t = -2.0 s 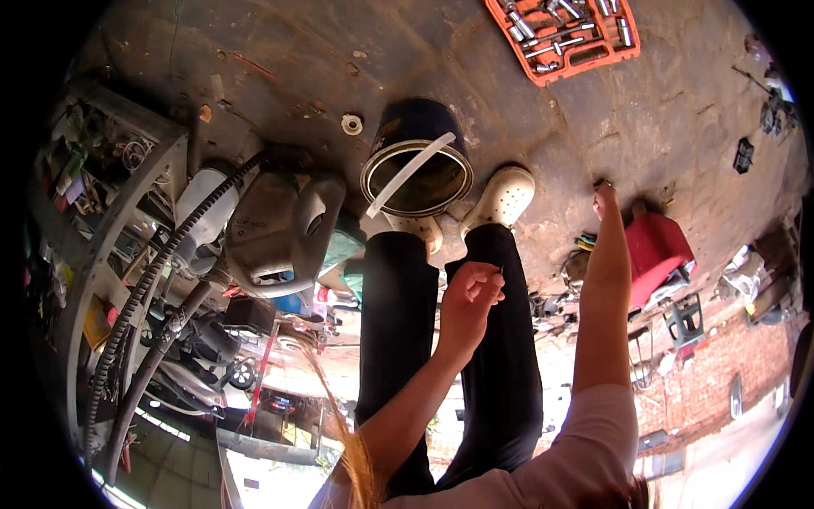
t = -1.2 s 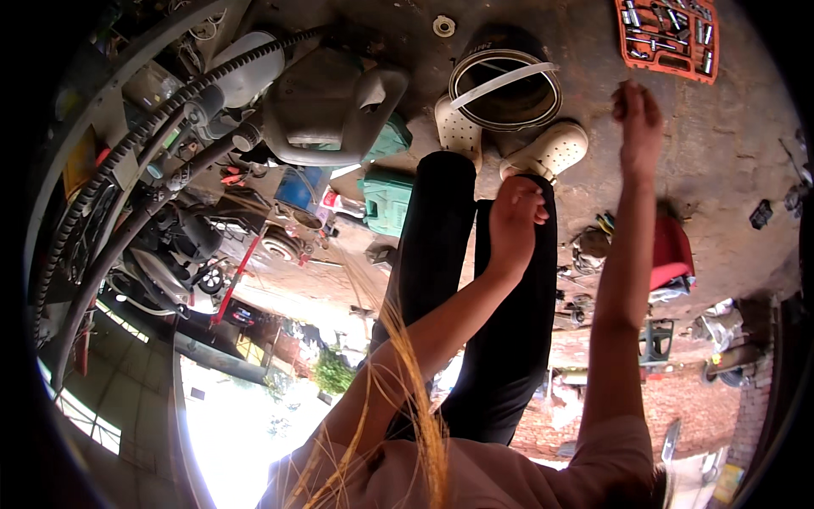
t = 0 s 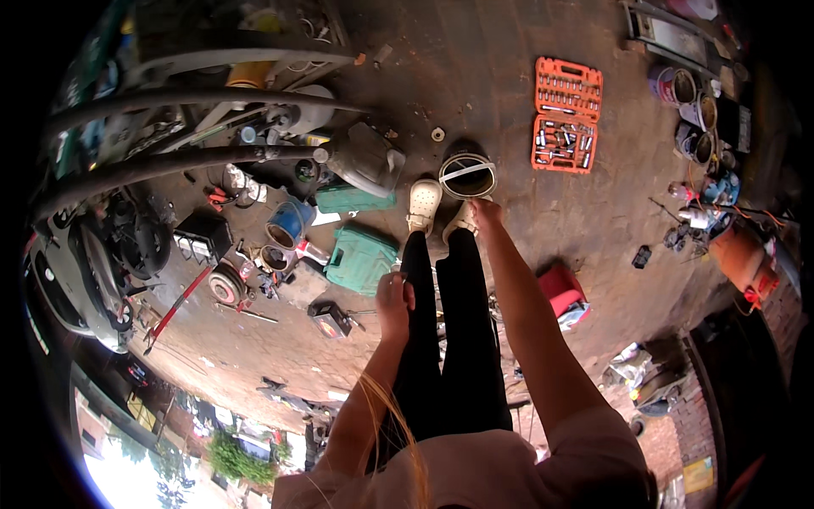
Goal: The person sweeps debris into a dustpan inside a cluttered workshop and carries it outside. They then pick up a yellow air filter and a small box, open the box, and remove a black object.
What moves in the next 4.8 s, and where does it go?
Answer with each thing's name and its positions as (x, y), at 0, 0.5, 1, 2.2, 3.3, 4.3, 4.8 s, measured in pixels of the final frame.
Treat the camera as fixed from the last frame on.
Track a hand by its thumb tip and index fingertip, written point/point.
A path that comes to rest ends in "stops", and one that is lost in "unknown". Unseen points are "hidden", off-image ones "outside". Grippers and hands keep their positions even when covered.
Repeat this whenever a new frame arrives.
left hand: (398, 277)/(406, 277) (397, 279)/(404, 279) (416, 287)/(424, 286) (586, 391)/(584, 383) (143, 120)/(147, 109) (474, 416)/(478, 413) (517, 400)/(512, 393)
right hand: (471, 194)/(469, 199) (456, 164)/(453, 164) (455, 239)/(451, 245) (515, 393)/(508, 393) (607, 265)/(598, 262) (474, 23)/(480, 29) (451, 213)/(456, 208)

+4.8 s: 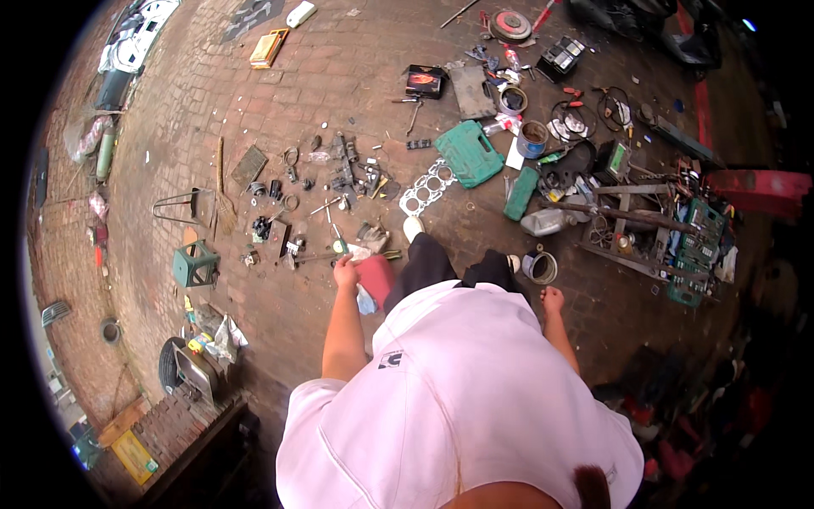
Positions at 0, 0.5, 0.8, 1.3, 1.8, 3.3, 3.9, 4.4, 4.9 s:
black cardboard brake pad box: (425, 81) (425, 81) (425, 81) (425, 81) (424, 81) (374, 15) (368, 40) (343, 35) (351, 23)
white paper leaflet: hidden hidden hidden hidden hidden (362, 17) (365, 37) (338, 38) (343, 25)
left hand: (350, 261)/(352, 255) (321, 243)/(327, 247) (322, 246)/(326, 249) (298, 116)/(302, 117) (346, 105)/(358, 103) (356, 25)/(358, 35) (344, 26)/(345, 36) (333, 37)/(328, 51) (343, 24)/(339, 31)
right hand: (545, 284)/(543, 285) (503, 218)/(502, 221) (482, 182)/(483, 188) (416, 78)/(419, 82) (409, 86)/(423, 73) outside (396, 46)/(393, 51) (373, 18)/(378, 17) (346, 30)/(355, 16)

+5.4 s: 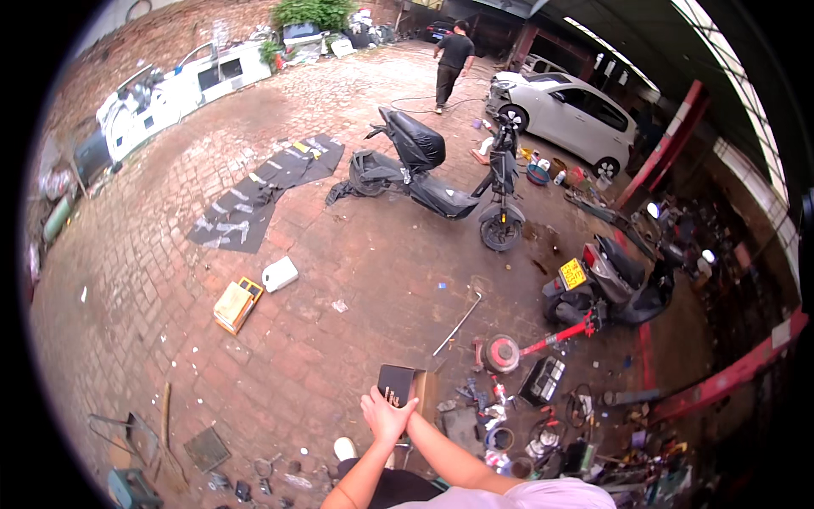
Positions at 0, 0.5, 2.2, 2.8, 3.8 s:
black cardboard brake pad box: (402, 388) (412, 374) (378, 426) (380, 452) (371, 454)
left hand: (416, 402)/(380, 391) (425, 399)/(407, 366) (375, 427)/(353, 424) (366, 446)/(353, 443) (358, 450)/(345, 453)
right hand: (395, 386)/(405, 384) (384, 375)/(392, 374) (368, 429)/(371, 424) (369, 452)/(372, 448) (429, 469)/(424, 472)

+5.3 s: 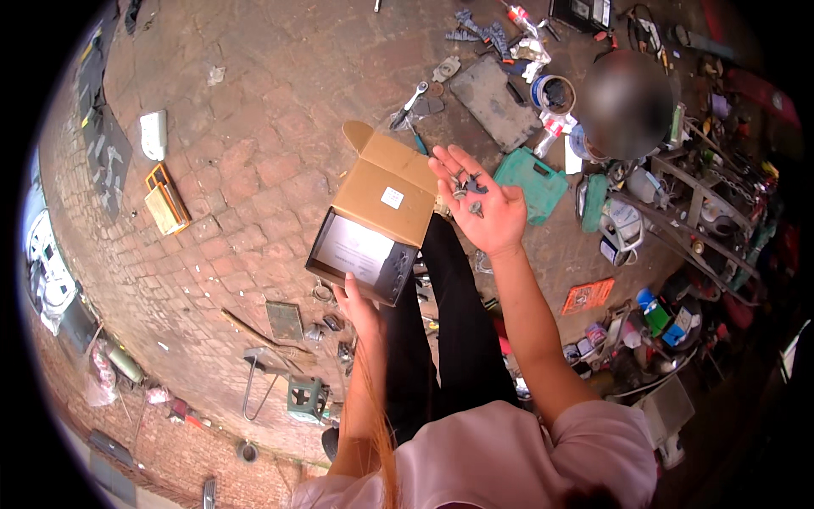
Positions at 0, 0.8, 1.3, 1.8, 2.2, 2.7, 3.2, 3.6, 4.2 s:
black cardboard brake pad box: (369, 239) (297, 306) (255, 355) (249, 337) (298, 292) (475, 216) (530, 188) (502, 190) (512, 205)
bunch of small metal clips: (469, 192) (464, 414) (463, 441) (461, 463) (598, 391) (689, 270) (698, 242) (605, 233) (598, 205)
white paper leaflet: (355, 249) (277, 321) (249, 368) (237, 350) (272, 303) (451, 224) (514, 191) (478, 204) (494, 214)
left hand: (346, 276)/(345, 271) (284, 367)/(277, 337) (257, 406)/(256, 367) (234, 388)/(238, 358) (247, 362)/(252, 324) (408, 300)/(392, 255) (487, 264)/(456, 214) (452, 274)/(424, 222) (478, 270)/(443, 233)
right hand: (503, 183)/(457, 149) (490, 395)/(409, 406) (362, 447)/(399, 460) (501, 467)/(420, 460) (647, 365)/(635, 356) (699, 269)/(695, 234) (702, 250)/(701, 224) (612, 217)/(604, 218) (606, 193)/(601, 188)

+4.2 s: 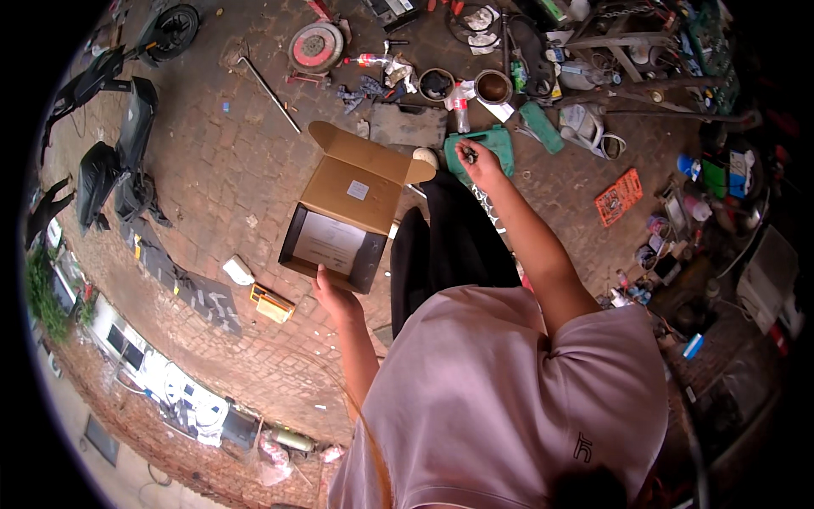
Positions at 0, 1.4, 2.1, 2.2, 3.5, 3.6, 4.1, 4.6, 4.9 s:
black cardboard brake pad box: (338, 232) (388, 234) (362, 273) (364, 287) (274, 406) (265, 393) (291, 413) (292, 436) (283, 442)
white paper leaflet: (329, 242) (377, 241) (356, 285) (356, 295) hidden hidden hidden hidden hidden
left hand: (319, 268)/(320, 259) (373, 262)/(374, 260) (364, 305)/(355, 302) (361, 315)/(356, 311) (285, 413)/(272, 424) (286, 425)/(275, 430) outside (266, 493)/(257, 492) (273, 488)/(266, 490)
right hand: (467, 141)/(461, 141) (434, 155)/(435, 160) (391, 314)/(386, 309) (393, 326)/(385, 323) (247, 398)/(250, 410) (246, 403)/(249, 412) (266, 419)/(270, 434) (263, 435)/(260, 446) (259, 440)/(258, 443)

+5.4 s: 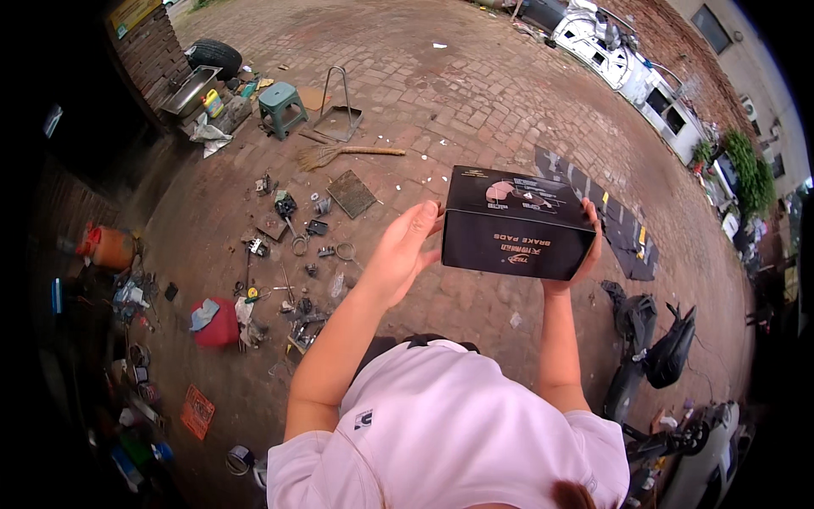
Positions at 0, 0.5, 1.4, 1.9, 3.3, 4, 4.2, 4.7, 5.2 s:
black cardboard brake pad box: (516, 223) (488, 227) (468, 249) (480, 257) (471, 244) (467, 254) (461, 255) (456, 234) (422, 223)
left hand: (433, 208)/(454, 209) (420, 209)/(439, 209) (426, 253)/(416, 207) (433, 284)/(428, 223) (453, 296)/(431, 221) (413, 281)/(429, 227) (406, 273)/(423, 229) (389, 207)/(407, 189) (342, 199)/(358, 179)
right hand: (560, 229)/(596, 212) (526, 237)/(556, 208) (527, 251)/(508, 236) (524, 256)/(514, 236) (521, 227)/(499, 234) (512, 240)/(492, 244) (509, 240)/(488, 245) (509, 240)/(482, 237) (469, 280)/(508, 208)

